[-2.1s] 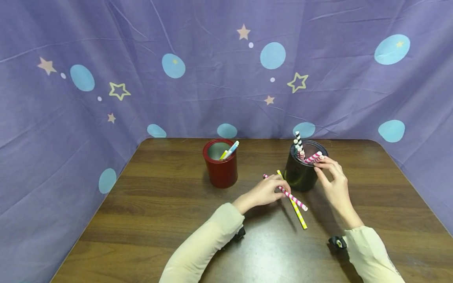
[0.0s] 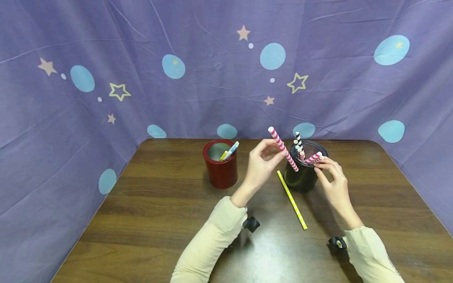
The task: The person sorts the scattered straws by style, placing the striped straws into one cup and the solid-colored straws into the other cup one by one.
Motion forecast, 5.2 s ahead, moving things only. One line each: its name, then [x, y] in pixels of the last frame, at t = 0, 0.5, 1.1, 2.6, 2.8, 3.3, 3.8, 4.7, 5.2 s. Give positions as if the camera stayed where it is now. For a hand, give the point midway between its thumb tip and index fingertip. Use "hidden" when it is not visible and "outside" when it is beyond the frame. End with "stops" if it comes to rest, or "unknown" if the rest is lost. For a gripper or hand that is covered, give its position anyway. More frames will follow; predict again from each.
pink and white striped straw: [285, 150] [287, 145] [293, 147] [299, 154] stops
left hand: [278, 148] [280, 143] [284, 144] [292, 151] [291, 152] [285, 158] [286, 172] [288, 195] [288, 200]

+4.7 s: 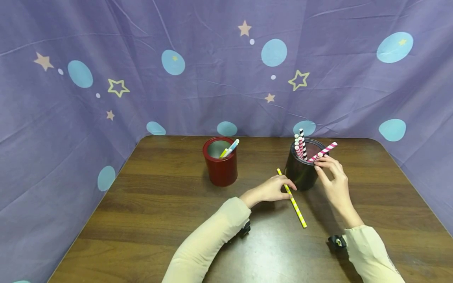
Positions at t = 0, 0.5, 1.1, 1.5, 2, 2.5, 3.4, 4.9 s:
yellow straw: [292, 199] [292, 199] [292, 198] [288, 199] [283, 200] [281, 200] [286, 196] [290, 170]
left hand: [288, 193] [288, 198] [288, 201] [285, 202] [279, 203] [277, 205] [282, 199] [286, 170]

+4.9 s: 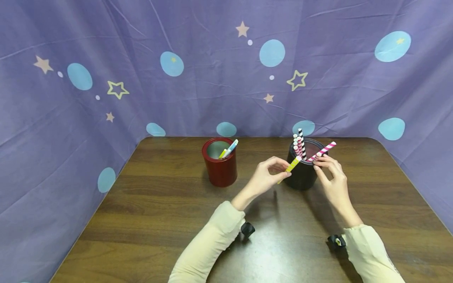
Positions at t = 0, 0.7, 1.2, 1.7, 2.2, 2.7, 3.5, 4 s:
yellow straw: [289, 170] [288, 155] [292, 145] [296, 146] [298, 149] [299, 152] [301, 153] [301, 156]
left hand: [285, 170] [283, 155] [285, 144] [289, 143] [291, 145] [293, 147] [296, 149] unknown

